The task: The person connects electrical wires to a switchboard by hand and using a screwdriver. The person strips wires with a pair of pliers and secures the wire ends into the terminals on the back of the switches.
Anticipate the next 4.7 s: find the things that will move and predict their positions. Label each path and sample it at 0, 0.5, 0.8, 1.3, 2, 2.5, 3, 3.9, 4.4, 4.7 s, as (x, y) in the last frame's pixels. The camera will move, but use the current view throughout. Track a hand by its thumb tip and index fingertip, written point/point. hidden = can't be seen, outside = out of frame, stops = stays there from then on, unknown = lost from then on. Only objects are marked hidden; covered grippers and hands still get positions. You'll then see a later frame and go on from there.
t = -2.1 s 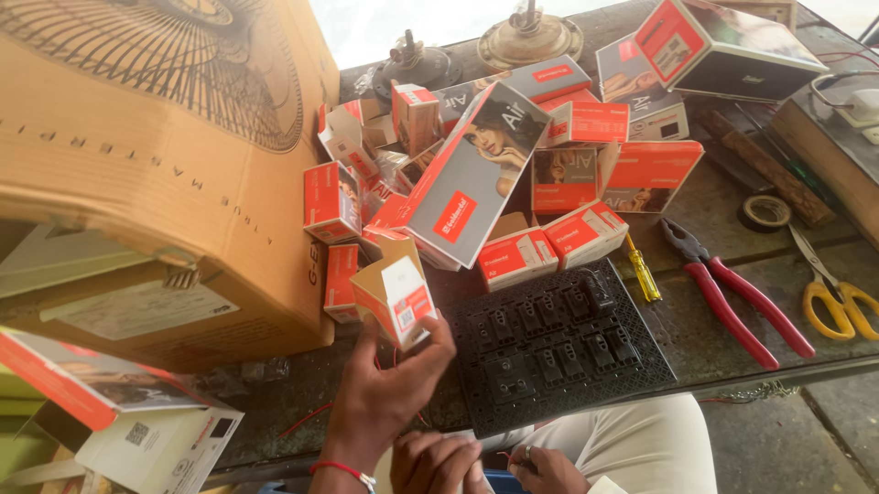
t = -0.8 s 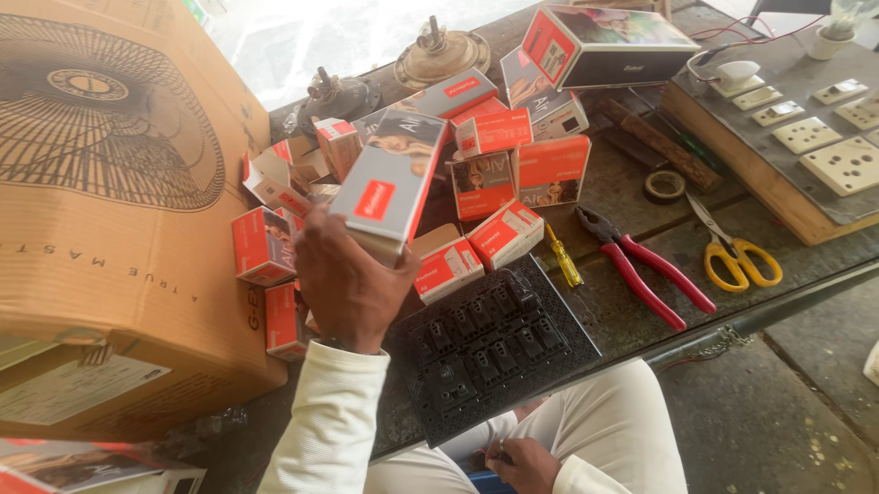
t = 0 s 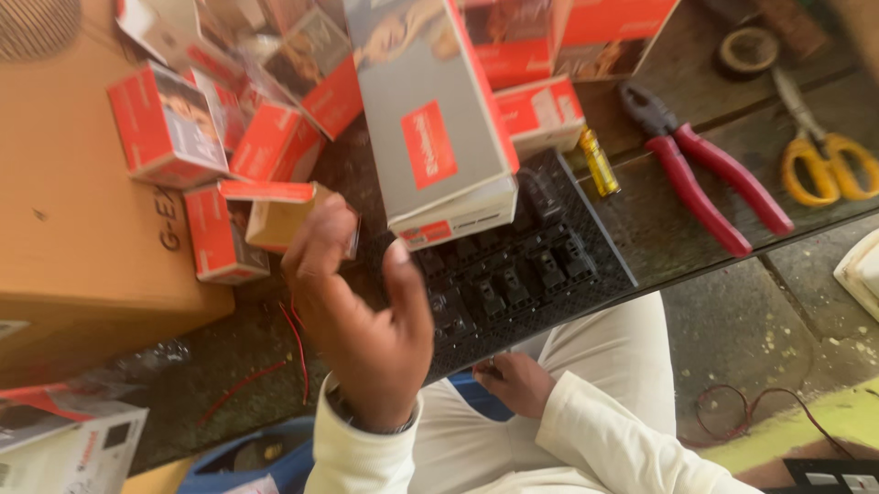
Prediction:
long grey and red Air carton: (429, 110) (429, 110) (429, 110) (429, 110) (429, 110) (429, 110) (429, 110) outside outside outside
left hand: (395, 244)/(350, 216) (515, 422)/(511, 412) (496, 392)/(490, 373) (492, 383)/(485, 371) (492, 385)/(487, 373) (520, 413)/(506, 415) (581, 206)/(527, 93) outside (448, 7)/(422, 3) (335, 95)/(344, 62)
right hand: (479, 376)/(478, 373) (495, 391)/(490, 385) (503, 397)/(495, 389) (502, 387)/(498, 389) (504, 386)/(502, 388) (485, 377)/(487, 377) (482, 368)/(479, 372) (478, 362)/(478, 376) (485, 361)/(483, 374) (486, 361)/(484, 373)

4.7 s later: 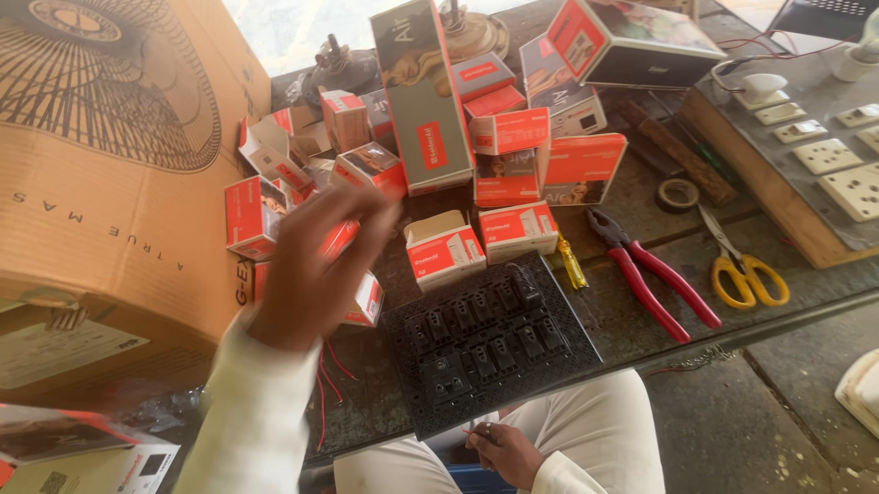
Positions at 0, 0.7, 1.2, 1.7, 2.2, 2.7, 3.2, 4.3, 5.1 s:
short red wire: (338, 362) (338, 362) (338, 362) (338, 362) (338, 362) (357, 386) (369, 374) hidden (378, 391)
short red wire: (330, 380) (330, 380) (330, 380) (328, 401) stops
left hand: (384, 221)/(389, 205) (303, 433)/(293, 425) (330, 410)/(319, 403) (345, 441)/(324, 435) (343, 386)/(339, 373) (347, 441)/(338, 436) (391, 430)/(380, 419) (354, 368)/(350, 375) (440, 465)/(430, 448)
right hand: (475, 436)/(473, 450) (473, 449)/(468, 451) (473, 448)/(468, 451) (471, 448)/(466, 451) (472, 446)/(465, 447) (473, 448)/(466, 448) (472, 447)/(467, 448) (475, 452)/(468, 452) (474, 462)/(469, 454)

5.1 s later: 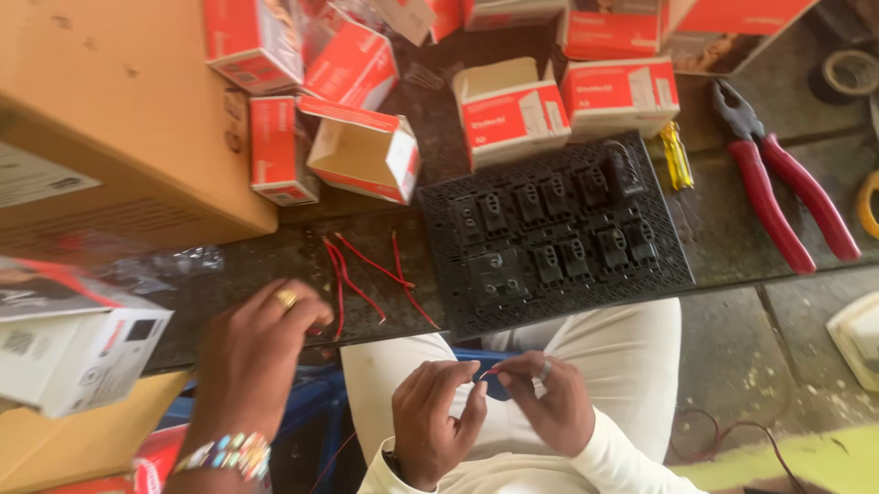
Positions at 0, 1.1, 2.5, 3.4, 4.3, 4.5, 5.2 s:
short red wire: (489, 372) (505, 397) (547, 395) (556, 400) (557, 390) (541, 388) (575, 384)
left hand: (481, 381)/(474, 363) (503, 407)/(500, 384) (526, 436)/(520, 434) (523, 425)/(526, 436) (526, 405)/(520, 409) (530, 397)/(527, 404) (501, 414)/(497, 415)
right hand: (507, 377)/(503, 368) (528, 406)/(521, 392) (572, 381)/(580, 372) (582, 380)/(572, 360) (584, 376)/(572, 358) (572, 388)/(560, 377) (615, 363)/(604, 350)

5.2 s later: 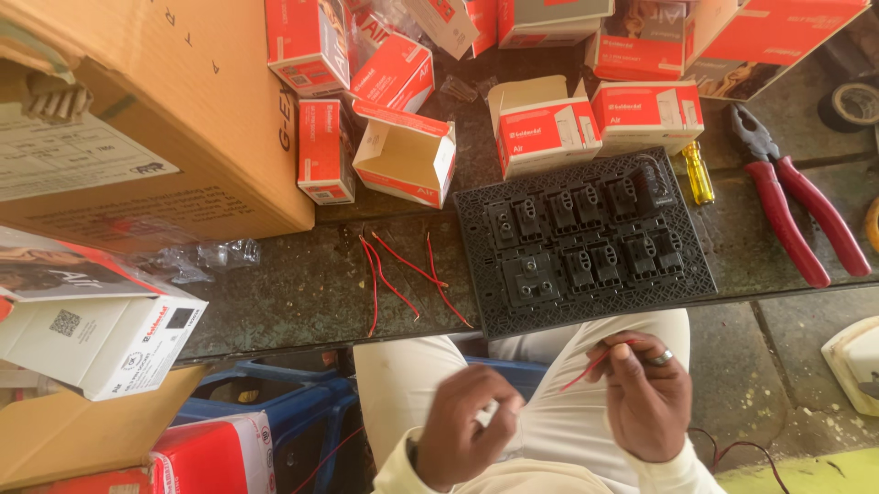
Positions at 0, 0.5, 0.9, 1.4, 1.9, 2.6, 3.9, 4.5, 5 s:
short red wire: (439, 287) (439, 287) (449, 266) (428, 327) (550, 399) (543, 400) hidden hidden hidden
short red wire: (584, 373) (568, 381) (570, 381) (596, 360) (571, 401) (562, 417) hidden hidden hidden
left hand: (517, 399)/(512, 400) (471, 322)/(467, 308) (451, 315)/(443, 304) (397, 343)/(398, 335) (560, 411)/(549, 405) (559, 405)/(553, 395) (389, 240)/(385, 224) (499, 333)/(499, 308) (465, 249)/(474, 254)
right hand: (625, 353)/(614, 340) (604, 363)/(591, 352) (605, 363)/(596, 350) (616, 364)/(602, 356) (565, 407)/(569, 401) (562, 403)/(556, 401) (583, 379)/(587, 372) (589, 383)/(602, 381) (771, 260)/(775, 255)

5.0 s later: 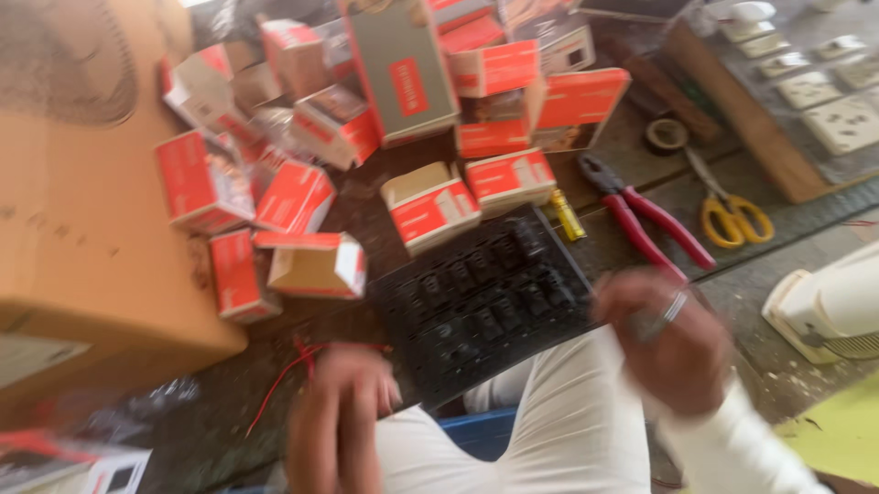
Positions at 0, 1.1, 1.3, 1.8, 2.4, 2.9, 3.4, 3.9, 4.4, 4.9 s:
black modular switchboard: (481, 305) (481, 305) (481, 305) (481, 305) (481, 305) (487, 325) (478, 324) (478, 322) (474, 323) (470, 319)
yellow screwdriver: (566, 214) (572, 230) (465, 279) (443, 277) (406, 284) (457, 362) (457, 364) (458, 357) (444, 361) (447, 345)
left hand: (371, 380)/(383, 378) (401, 294)/(396, 285) (403, 307)/(395, 301) (403, 315)/(394, 305) (396, 303)/(389, 306) (436, 302)/(396, 309) (428, 288)/(395, 305) (427, 287)/(394, 304) (424, 287)/(393, 304) (417, 284)/(387, 304)
right hand: (604, 306)/(604, 301) (602, 223)/(592, 191) (499, 291)/(484, 254) (487, 306)/(458, 255) (437, 322)/(419, 269) (500, 404)/(481, 372) (491, 423)/(483, 388) (489, 409)/(480, 381) (478, 414)/(465, 396) (450, 377)/(486, 349)

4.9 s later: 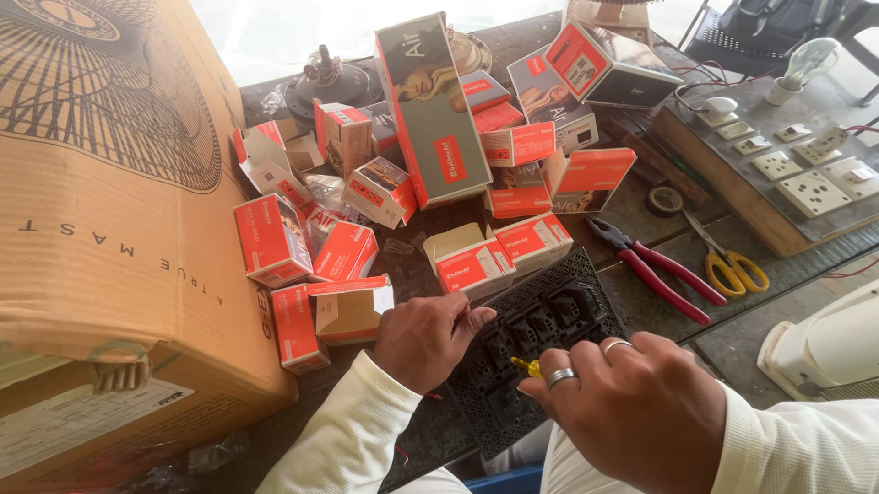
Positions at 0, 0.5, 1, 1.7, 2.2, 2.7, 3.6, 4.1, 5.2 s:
yellow screwdriver: (533, 368) (542, 379) (526, 368) (542, 393) (531, 370) (527, 368) (548, 368) (535, 376) (534, 372)
right hand: (535, 399)/(567, 374) (534, 429)/(550, 390) (551, 419)/(544, 379) (554, 437)/(555, 403) (539, 419)/(552, 378) (551, 406)/(557, 377) (552, 405)/(564, 353) (570, 422)/(566, 399) (555, 426)/(545, 366)

